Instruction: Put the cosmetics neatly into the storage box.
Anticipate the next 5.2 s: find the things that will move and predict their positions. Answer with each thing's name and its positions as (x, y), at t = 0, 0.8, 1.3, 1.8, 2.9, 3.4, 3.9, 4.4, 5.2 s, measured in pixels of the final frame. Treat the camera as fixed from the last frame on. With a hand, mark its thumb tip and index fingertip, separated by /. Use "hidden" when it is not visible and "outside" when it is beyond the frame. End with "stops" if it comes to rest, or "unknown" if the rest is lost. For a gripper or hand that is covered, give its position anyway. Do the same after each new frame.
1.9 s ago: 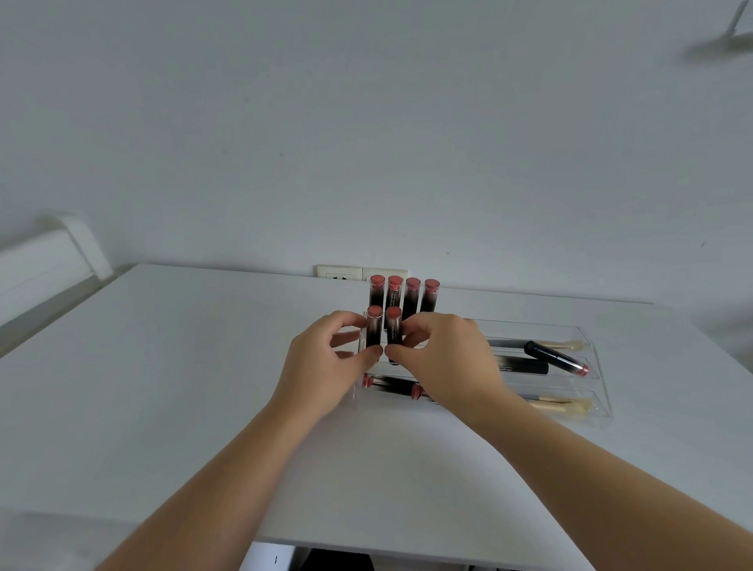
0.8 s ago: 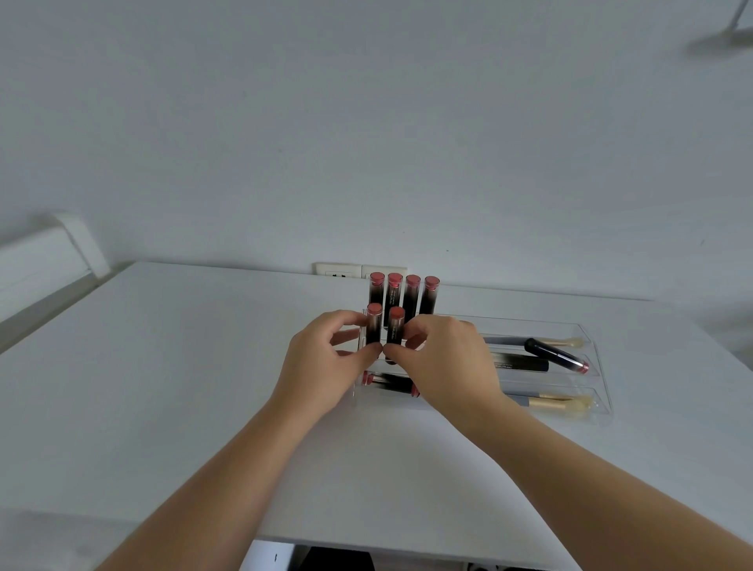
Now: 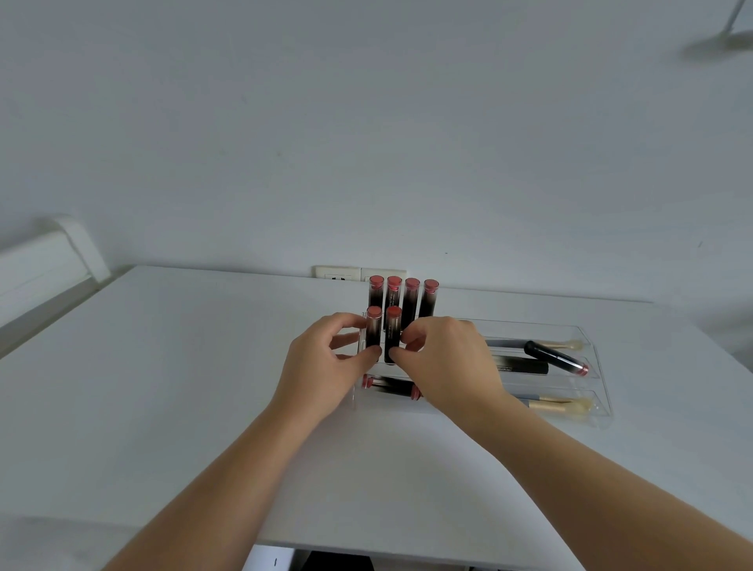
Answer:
black lipstick with pink cap: hidden hidden hidden (436, 361) (436, 361) (447, 363) (457, 364) (468, 366) hidden
black lipstick with pink cap: (519, 365) (519, 365) (519, 365) hidden (485, 361) (542, 351) (550, 357) (550, 361) (543, 363)
left hand: (375, 346)/(372, 322) (374, 346)/(375, 320) (375, 346)/(373, 321) (377, 346)/(362, 317) (363, 324)/(343, 313) (475, 351)/(478, 349) (460, 356)/(471, 352) (459, 357)/(467, 346) (447, 355)/(459, 356)
right hand: (399, 346)/(401, 354) (391, 347)/(400, 354) (404, 343)/(403, 335) (433, 345)/(398, 352) (478, 362)/(477, 360) (512, 331)/(515, 334) (518, 335)/(522, 337) (515, 338)/(520, 340) (510, 341)/(514, 343)

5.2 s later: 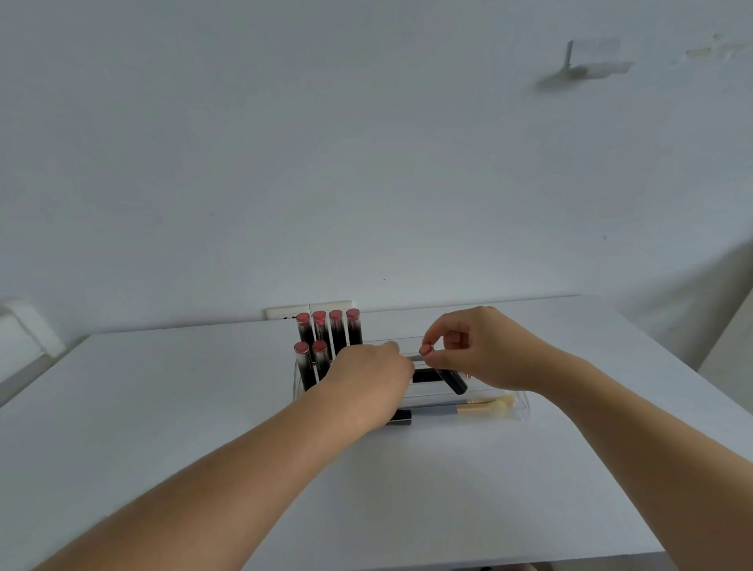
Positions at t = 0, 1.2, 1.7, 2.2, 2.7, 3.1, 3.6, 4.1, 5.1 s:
black lipstick with pink cap: hidden (348, 305) (298, 316) (330, 342) (335, 347) (339, 349) (340, 359) (341, 365) (341, 366)
black lipstick with pink cap: (445, 371) (412, 336) (369, 347) (362, 362) stops
left hand: (379, 376)/(392, 375) (322, 305)/(314, 302) (304, 336)/(302, 287) (340, 353)/(331, 307) (343, 358)/(333, 314) (344, 360)/(332, 318) (347, 361)/(332, 334) stops
right hand: (424, 355)/(428, 356) (410, 311)/(411, 307) (366, 327)/(364, 321) (358, 350)/(352, 342) (357, 350)/(351, 343) (357, 349)/(352, 342) (354, 349)/(349, 341) (357, 355)/(351, 343) (357, 358)/(349, 340)

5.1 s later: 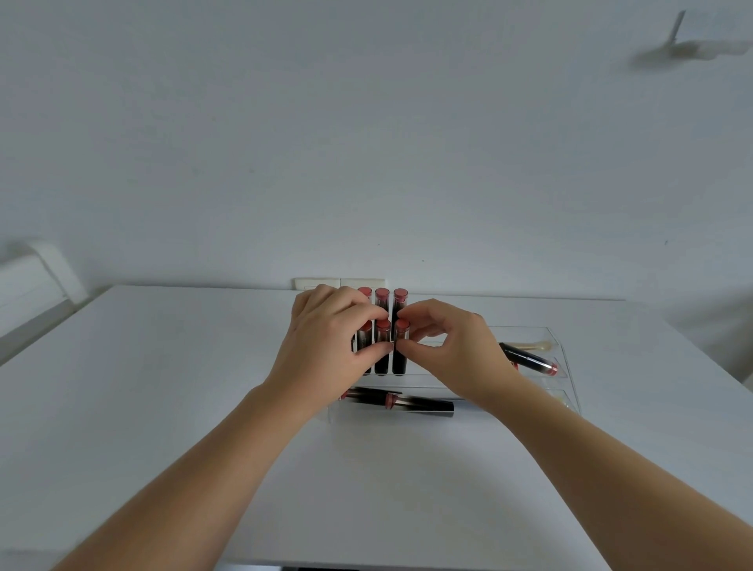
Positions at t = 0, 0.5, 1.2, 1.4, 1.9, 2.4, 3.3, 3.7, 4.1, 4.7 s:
black lipstick with pink cap: (367, 396) (367, 396) (367, 396) (367, 396) (372, 398) (375, 396) (368, 389) (358, 387) (355, 383) (354, 381)
black lipstick with pink cap: (420, 405) (420, 405) (420, 405) (420, 405) (420, 405) (418, 402) (419, 397) (418, 374) (422, 365) (387, 379)
left hand: (389, 345)/(379, 317) (364, 337)/(356, 307) (351, 378)/(347, 372) (362, 393)/(360, 382) (374, 390)/(378, 384) (354, 380)/(352, 380) (350, 384)/(345, 380) (333, 377)/(327, 374) (336, 384)/(341, 378) (352, 385)/(357, 361)
right hand: (402, 342)/(395, 322) (402, 344)/(401, 322) (450, 367)/(447, 360) (450, 376)/(448, 372) (397, 394)/(402, 384) (406, 401)/(414, 395) (410, 397)/(416, 389) (410, 378)/(412, 374) (417, 360)/(418, 359) (383, 378)/(382, 360)

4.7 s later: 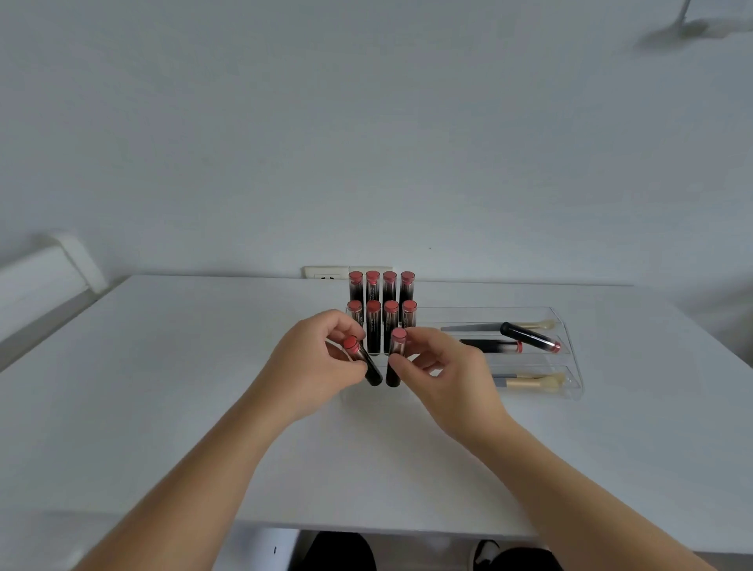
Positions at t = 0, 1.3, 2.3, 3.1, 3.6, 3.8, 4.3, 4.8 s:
black lipstick with pink cap: (395, 357) (372, 361) stops
left hand: (361, 365)/(366, 341) (363, 368)/(357, 356) (363, 376)/(357, 358) stops
right hand: (391, 358)/(390, 340) (375, 375)/(374, 370) (374, 374)/(381, 372) (379, 374)/(378, 373) (378, 373)/(378, 371) (374, 373)/(381, 373) (478, 336)/(484, 331) (509, 340)/(509, 318)

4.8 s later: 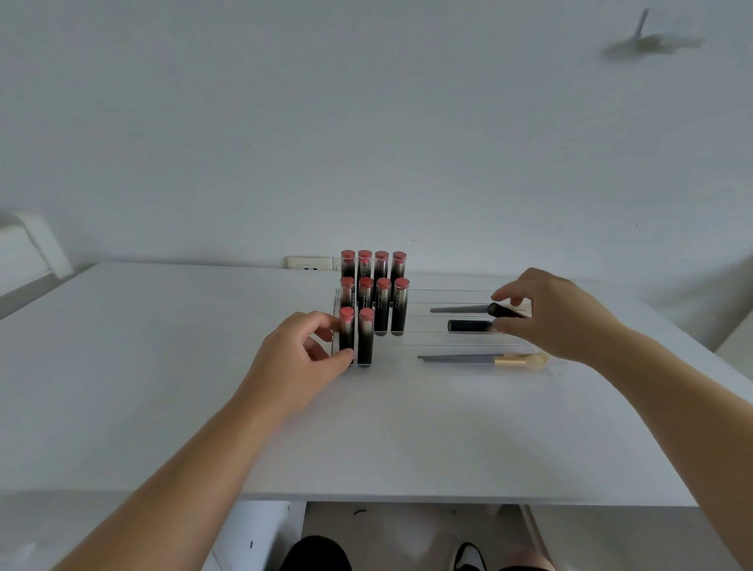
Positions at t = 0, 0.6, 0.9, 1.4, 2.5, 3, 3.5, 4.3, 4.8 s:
black lipstick with pink cap: (508, 312) (491, 296) (480, 273) (430, 312) (387, 336) stops
black lipstick with pink cap: (473, 326) (473, 326) (473, 326) (473, 326) (473, 326) (473, 326) (466, 325) (455, 325) (466, 317)
right hand: (492, 319)/(492, 300) (488, 281)/(496, 277) (501, 279)/(505, 280) (423, 335)/(419, 319) (391, 357)/(400, 361) (387, 358)/(405, 366) (437, 312)/(448, 324) (453, 312)/(502, 338) (471, 301)/(494, 306)

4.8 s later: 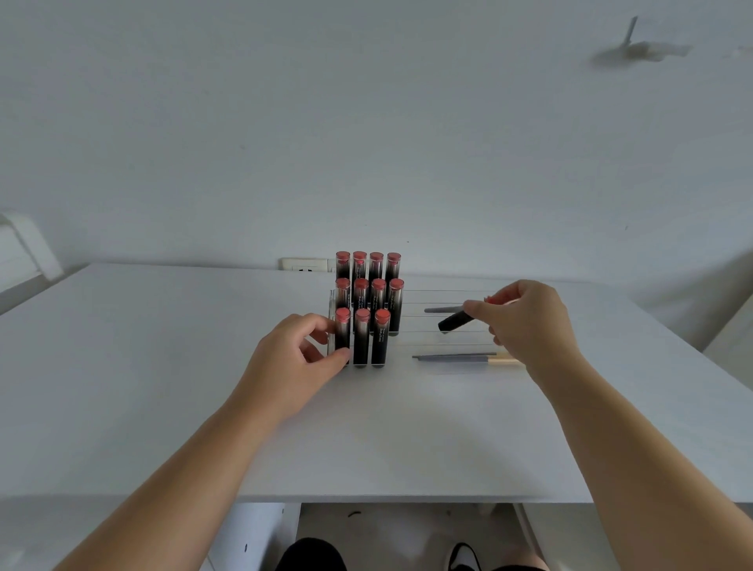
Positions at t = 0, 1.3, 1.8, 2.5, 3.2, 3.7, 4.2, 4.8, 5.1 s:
black lipstick with pink cap: (460, 318) (402, 339) stops
left hand: (349, 351)/(340, 339) (347, 354)/(342, 338) (346, 354)/(342, 335) (346, 352)/(341, 334) (346, 353)/(341, 332) (344, 352)/(330, 326) stops
right hand: (466, 302)/(488, 307) (398, 340)/(402, 306) (392, 345)/(400, 314) (397, 345)/(402, 318) (423, 335)/(426, 315) (474, 346)/(471, 350) (473, 355)/(475, 359) (478, 356)/(476, 358) (483, 352)/(478, 361)

